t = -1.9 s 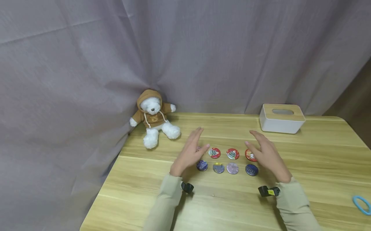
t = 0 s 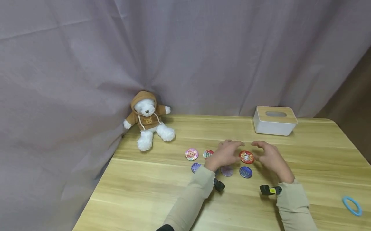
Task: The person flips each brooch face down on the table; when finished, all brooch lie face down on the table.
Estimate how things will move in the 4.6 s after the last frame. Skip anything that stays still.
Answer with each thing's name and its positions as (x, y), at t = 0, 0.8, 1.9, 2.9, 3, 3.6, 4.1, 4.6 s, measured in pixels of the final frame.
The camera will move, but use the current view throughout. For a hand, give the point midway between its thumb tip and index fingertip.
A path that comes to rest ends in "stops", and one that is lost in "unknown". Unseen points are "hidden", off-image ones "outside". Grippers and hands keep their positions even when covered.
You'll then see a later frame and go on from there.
left hand: (248, 151) (248, 158) (247, 155) (248, 153) (248, 152) (249, 153) (247, 155) (240, 151)
right hand: (257, 149) (256, 159) (255, 154) (259, 158) (258, 158) (258, 158) (257, 159) (247, 153)

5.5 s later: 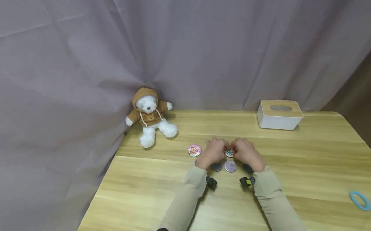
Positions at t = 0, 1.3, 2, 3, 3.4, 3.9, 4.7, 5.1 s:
left hand: (233, 154) (233, 146) (231, 147) (232, 149) (232, 150) (229, 150) (215, 149) (214, 152)
right hand: (239, 154) (238, 148) (239, 149) (239, 150) (238, 151) (235, 147) (222, 150) (220, 154)

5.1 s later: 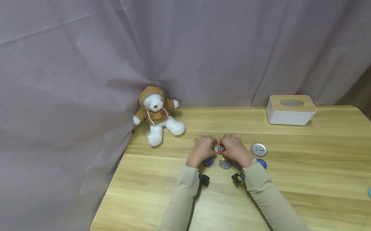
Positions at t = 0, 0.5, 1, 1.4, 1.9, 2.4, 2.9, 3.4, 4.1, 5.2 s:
left hand: (222, 150) (222, 147) (223, 146) (222, 145) (221, 144) (221, 144) (221, 146) (222, 146) (218, 142) (202, 150)
right hand: (229, 151) (227, 151) (229, 146) (229, 146) (230, 145) (230, 145) (230, 146) (231, 147) (226, 143) (212, 149)

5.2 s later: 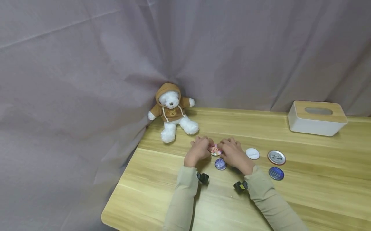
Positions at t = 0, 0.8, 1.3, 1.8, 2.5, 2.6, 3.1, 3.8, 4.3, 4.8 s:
left hand: (215, 152) (220, 147) (221, 147) (219, 146) (219, 146) (219, 147) (219, 143) (223, 160) (222, 166) (223, 165)
right hand: (225, 152) (227, 150) (229, 148) (229, 146) (228, 146) (228, 147) (228, 145) (230, 162) (231, 167) (231, 166)

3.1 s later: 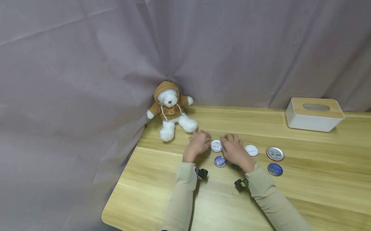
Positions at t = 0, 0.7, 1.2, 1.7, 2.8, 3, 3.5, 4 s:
left hand: (218, 141) (223, 158) (221, 163) (222, 162) (218, 158) (218, 158) (223, 157) (234, 160)
right hand: (227, 143) (229, 159) (230, 164) (230, 163) (228, 157) (227, 157) (234, 156) (247, 159)

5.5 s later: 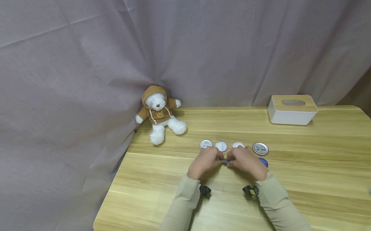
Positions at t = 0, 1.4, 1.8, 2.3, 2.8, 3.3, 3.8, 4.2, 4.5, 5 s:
left hand: (227, 161) (224, 159) (224, 161) (224, 160) (230, 155) (240, 157) (243, 163) (243, 165) (244, 164) (245, 161)
right hand: (234, 164) (233, 157) (231, 158) (232, 158) (235, 152) (246, 157) (253, 164) (252, 166) (253, 165) (253, 163)

